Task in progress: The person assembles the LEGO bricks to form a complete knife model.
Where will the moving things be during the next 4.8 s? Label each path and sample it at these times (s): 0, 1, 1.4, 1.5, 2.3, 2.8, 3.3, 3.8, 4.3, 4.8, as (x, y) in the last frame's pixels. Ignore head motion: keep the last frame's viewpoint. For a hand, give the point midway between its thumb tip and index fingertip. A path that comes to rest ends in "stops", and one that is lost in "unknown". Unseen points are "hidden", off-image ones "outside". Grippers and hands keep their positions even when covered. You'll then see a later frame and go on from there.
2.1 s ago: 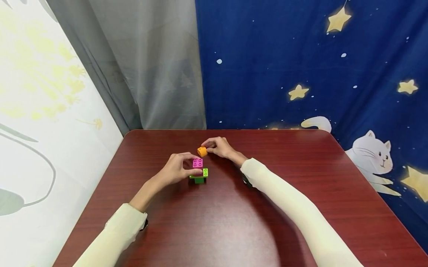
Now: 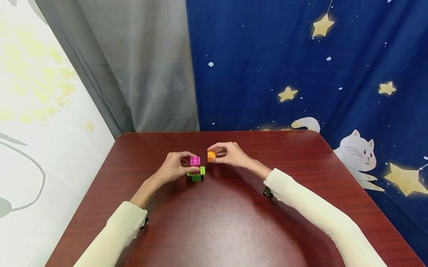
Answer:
orange curved LEGO brick: (211, 156) (202, 152) (199, 152) (197, 153) (194, 156) stops
right hand: (206, 156) (197, 152) (194, 152) (192, 153) (187, 156) (188, 157) (188, 158) (188, 158) stops

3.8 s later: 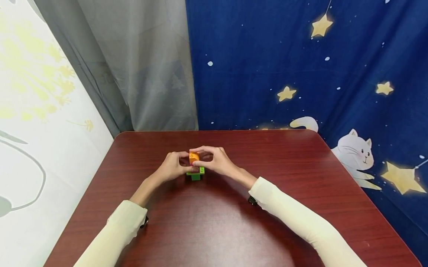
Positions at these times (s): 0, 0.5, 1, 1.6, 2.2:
orange curved LEGO brick: (194, 158) (194, 159) (196, 158) (210, 151) (219, 146)
green, orange and pink LEGO stack: (195, 170) (195, 170) (197, 171) (211, 170) (220, 164)
left hand: (192, 166) (193, 166) (194, 167) (205, 165) (213, 158)
right hand: (188, 157) (189, 159) (191, 158) (207, 156) (218, 154)

